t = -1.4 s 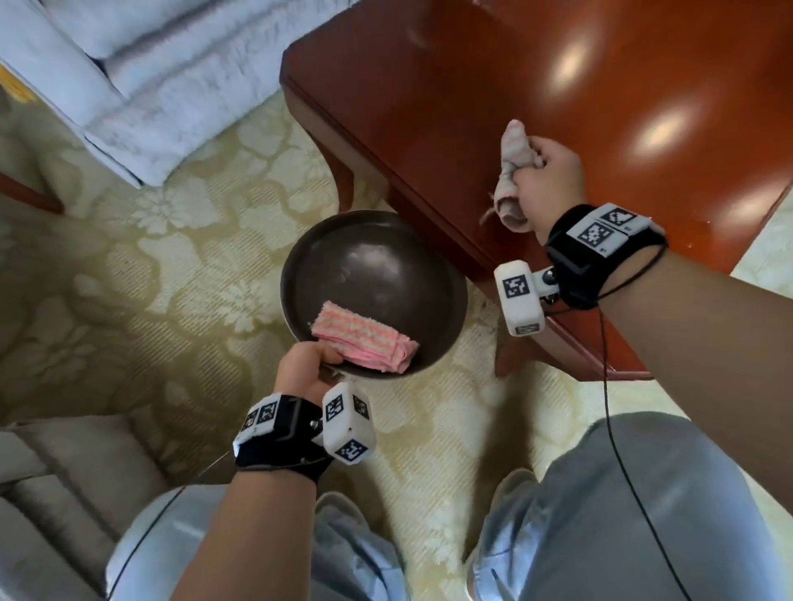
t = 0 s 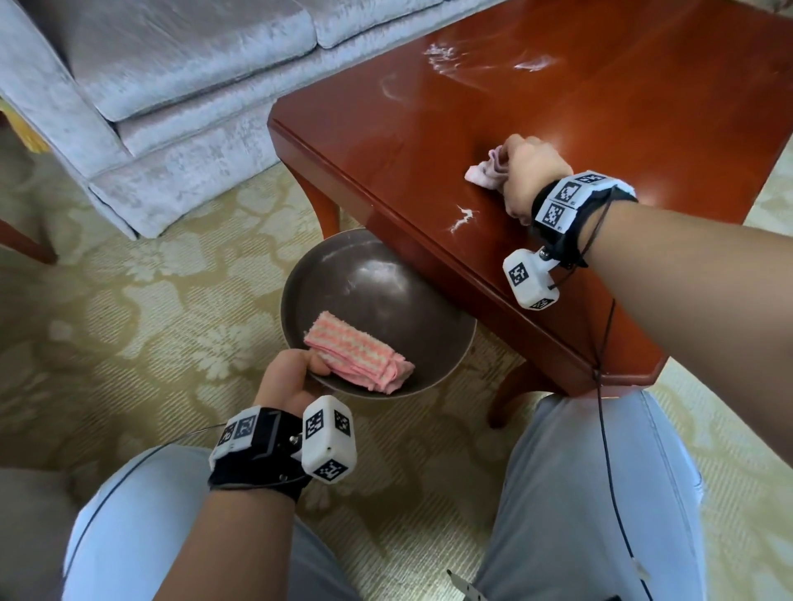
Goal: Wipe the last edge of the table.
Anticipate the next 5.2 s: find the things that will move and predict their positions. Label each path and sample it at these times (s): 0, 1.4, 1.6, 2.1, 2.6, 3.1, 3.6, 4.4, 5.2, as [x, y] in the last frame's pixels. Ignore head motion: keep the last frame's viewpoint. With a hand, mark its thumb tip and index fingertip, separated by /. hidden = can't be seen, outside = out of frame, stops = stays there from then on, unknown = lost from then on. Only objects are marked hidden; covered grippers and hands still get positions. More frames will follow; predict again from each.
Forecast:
pale pink rolled cloth: [489, 171] [450, 213] [444, 216] [400, 246] [446, 210] [478, 205] [426, 220] [458, 268] [438, 283]
left hand: [325, 377]/[336, 356] [321, 379]/[334, 359] [318, 381]/[327, 358] [321, 385]/[334, 364] [320, 385]/[335, 363] [321, 386]/[340, 366] [318, 384]/[337, 369] [316, 376]/[330, 349] [316, 371]/[323, 345]
right hand: [519, 209]/[511, 160] [452, 201]/[448, 207] [449, 206]/[443, 209] [401, 236]/[404, 244] [446, 179]/[447, 190] [486, 206]/[485, 202] [442, 211]/[431, 223] [467, 268]/[466, 240] [454, 266]/[450, 277]

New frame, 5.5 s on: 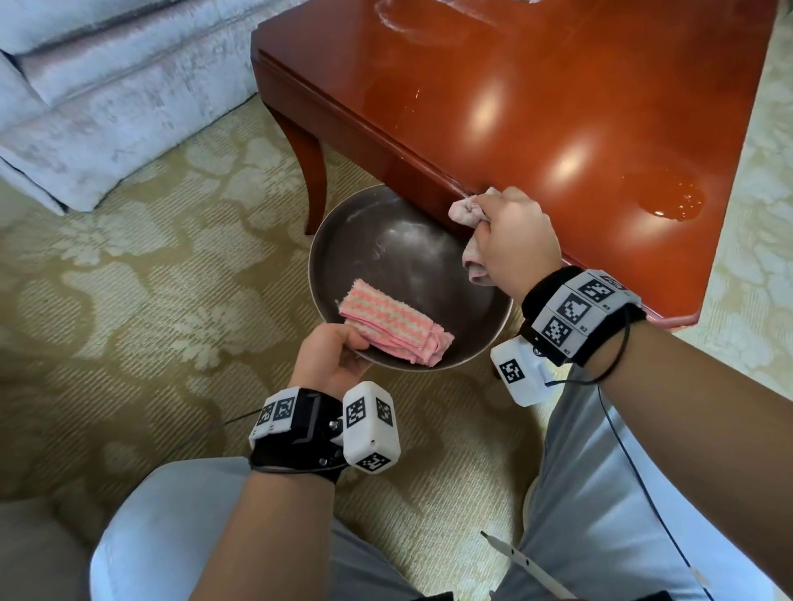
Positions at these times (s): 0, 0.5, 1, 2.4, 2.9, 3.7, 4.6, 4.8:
pale pink rolled cloth: [472, 230] [463, 253] [449, 198] [455, 238] [409, 177] [464, 211] [452, 209] [442, 242]
right hand: [487, 211]/[478, 215] [469, 232]/[449, 233] [469, 220]/[459, 203] [482, 235]/[458, 239] [436, 185]/[417, 174] [490, 213]/[467, 205] [480, 219]/[464, 203] [472, 242]/[448, 237]

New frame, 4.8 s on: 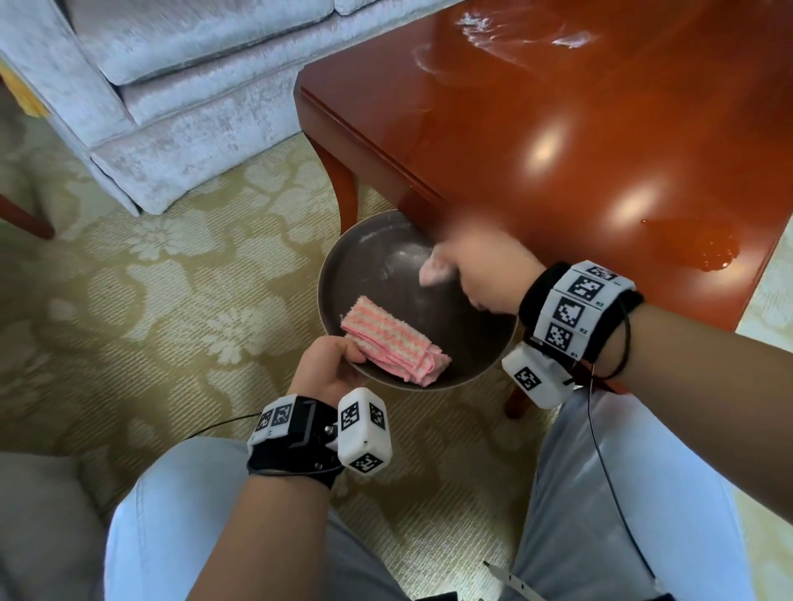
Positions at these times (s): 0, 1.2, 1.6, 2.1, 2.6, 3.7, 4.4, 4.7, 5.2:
round dark tray: [416, 300] [421, 298] [423, 299] [426, 298] [434, 296] [437, 294] [436, 299] [437, 298] [406, 318]
folded pink striped towel: [395, 341] [399, 339] [400, 340] [405, 338] [412, 335] [418, 333] [419, 338] [417, 338] [387, 361]
pale pink rolled cloth: [439, 268] [489, 293] [521, 210] [458, 234] [464, 270] [461, 227] [464, 231] [485, 258] [435, 288]
left hand: [358, 365]/[363, 339] [364, 365]/[371, 344] [366, 365]/[374, 339] [369, 363]/[381, 342] [378, 361]/[390, 338] [393, 356]/[383, 339] [385, 363]/[398, 344] [384, 363]/[392, 340] [353, 391]/[362, 370]
right hand: [467, 270]/[445, 264] [490, 281]/[472, 290] [527, 198]/[514, 214] [471, 223]/[451, 229] [469, 266]/[456, 269] [488, 228]/[461, 228] [489, 230]/[464, 232] [508, 248]/[489, 266] [434, 274]/[426, 284]

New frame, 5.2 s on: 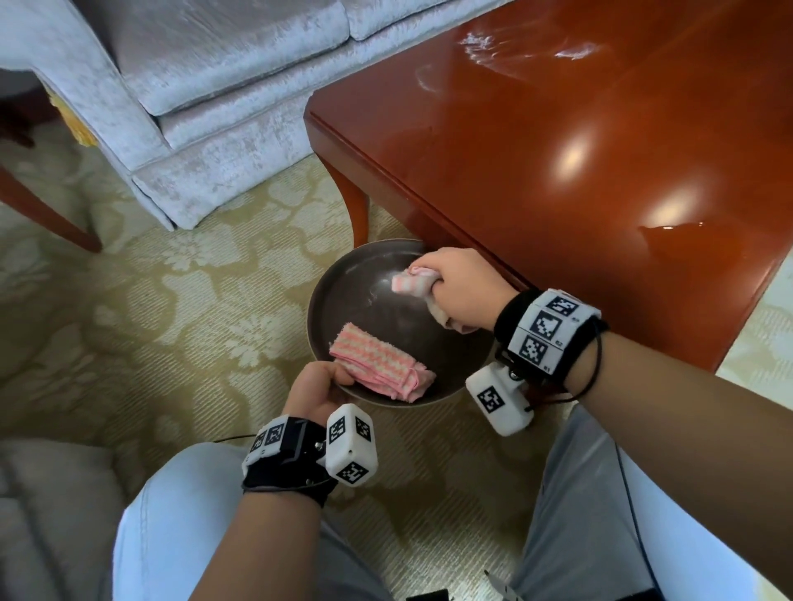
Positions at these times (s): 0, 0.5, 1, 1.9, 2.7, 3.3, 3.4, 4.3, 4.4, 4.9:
round dark tray: [400, 322] [319, 288] hidden outside outside outside outside outside outside outside
folded pink striped towel: [382, 363] [296, 352] hidden outside outside outside outside outside outside outside
pale pink rolled cloth: [426, 294] [375, 194] hidden hidden outside hidden outside outside outside outside
left hand: [349, 391]/[358, 372] [242, 391]/[260, 361] unknown
right hand: [424, 280]/[418, 290] [376, 202]/[360, 163] unknown

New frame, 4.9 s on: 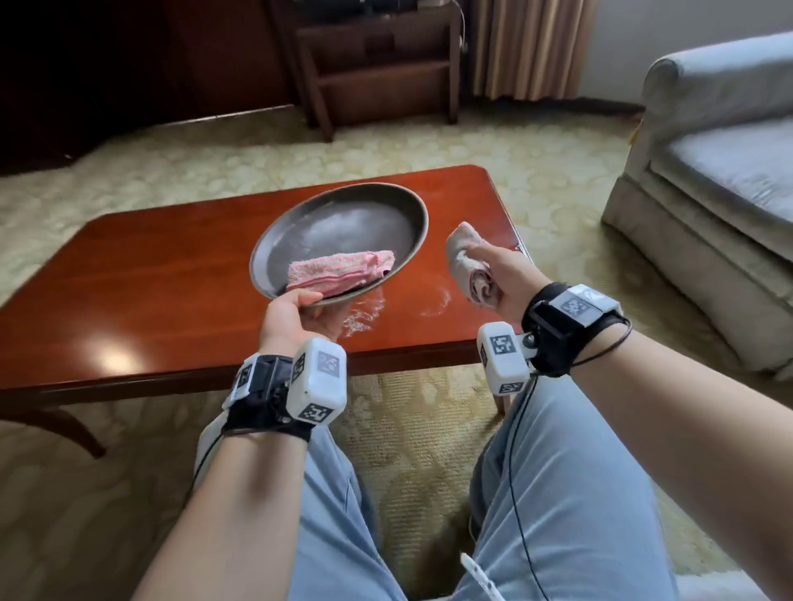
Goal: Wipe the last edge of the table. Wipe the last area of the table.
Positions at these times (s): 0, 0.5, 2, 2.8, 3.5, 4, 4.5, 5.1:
round dark tray: [339, 243] [352, 233] [342, 224] [339, 230] [303, 235] [322, 226] [342, 227] [320, 234]
folded pink striped towel: [339, 273] [353, 261] [346, 249] [343, 253] [309, 259] [328, 251] [346, 250] [325, 258]
pale pink rolled cloth: [472, 264] [483, 266] [494, 286] [486, 297] [394, 301] [437, 291] [496, 298] [434, 299]
left hand: [326, 304]/[321, 279] [339, 287]/[340, 264] [333, 267]/[339, 256] [329, 270]/[334, 260] [300, 280]/[301, 268] [315, 269]/[321, 259] [332, 267]/[338, 256] [311, 275]/[316, 265]
right hand: [464, 251]/[463, 257] [472, 251]/[476, 257] [508, 294]/[507, 281] [488, 293]/[490, 289] [401, 306]/[397, 296] [430, 268]/[440, 279] [499, 295]/[501, 291] [440, 316]/[436, 295]

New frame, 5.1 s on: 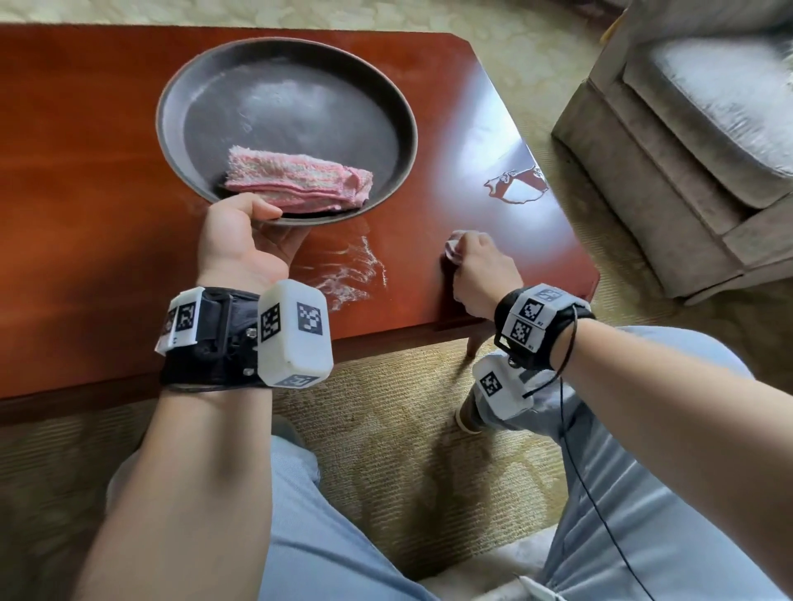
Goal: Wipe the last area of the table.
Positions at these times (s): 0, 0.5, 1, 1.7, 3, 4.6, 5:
round dark tray: [286, 130] [216, 149] [279, 114] [323, 97] [256, 97] [211, 77] [168, 78]
folded pink striped towel: [299, 181] [239, 199] [292, 164] [334, 145] [276, 142] [234, 124] [195, 124]
pale pink rolled cloth: [455, 248] [353, 253] [483, 231] [505, 226] [474, 217] [438, 146] [402, 142]
left hand: [280, 216]/[276, 191] [225, 239]/[224, 212] [279, 200]/[273, 176] [322, 177]/[316, 154] [266, 178]/[263, 158] [227, 157]/[218, 133] [191, 160]/[178, 137]
right hand: [465, 274]/[454, 241] [367, 273]/[355, 244] [471, 197]/[483, 212] [505, 249]/[504, 225] [475, 212]/[474, 207] [440, 142]/[441, 141] [420, 165]/[403, 147]

